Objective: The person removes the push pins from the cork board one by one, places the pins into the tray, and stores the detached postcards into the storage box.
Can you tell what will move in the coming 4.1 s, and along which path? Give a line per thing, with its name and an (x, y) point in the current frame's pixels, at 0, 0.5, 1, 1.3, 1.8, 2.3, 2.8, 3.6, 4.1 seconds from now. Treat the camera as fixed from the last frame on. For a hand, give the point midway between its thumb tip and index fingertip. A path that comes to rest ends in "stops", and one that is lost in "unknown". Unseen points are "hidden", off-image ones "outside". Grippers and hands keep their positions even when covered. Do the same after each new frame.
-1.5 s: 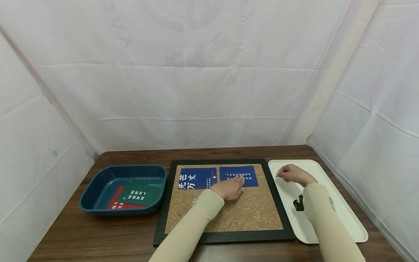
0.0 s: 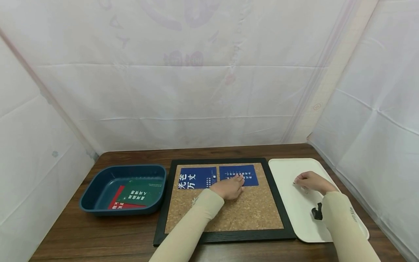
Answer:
right hand: (292, 184) (295, 185) (298, 188) (298, 189) (299, 189) (299, 188) (294, 180) (274, 169) (261, 167)

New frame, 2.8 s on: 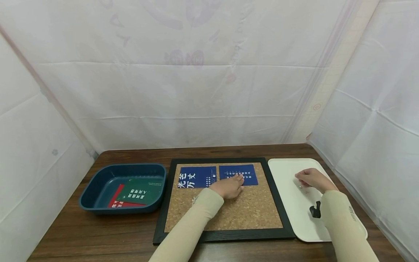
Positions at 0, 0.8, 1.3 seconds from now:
right hand: (293, 180) (274, 169) (260, 167)

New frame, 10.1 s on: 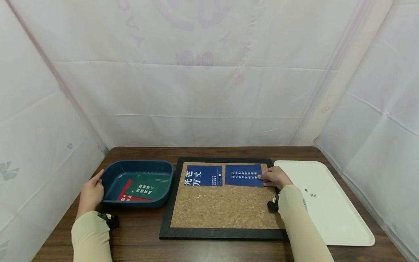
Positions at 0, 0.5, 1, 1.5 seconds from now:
blue postcard with small white text: (244, 175) (244, 175) (241, 172) (228, 168)
right hand: (255, 178) (256, 177) (252, 173) (240, 169)

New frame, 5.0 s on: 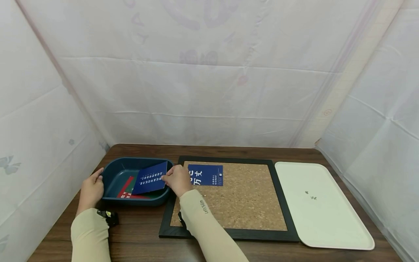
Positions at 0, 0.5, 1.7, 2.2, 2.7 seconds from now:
right hand: (157, 178) (156, 179) (156, 179) (159, 178) (165, 174)

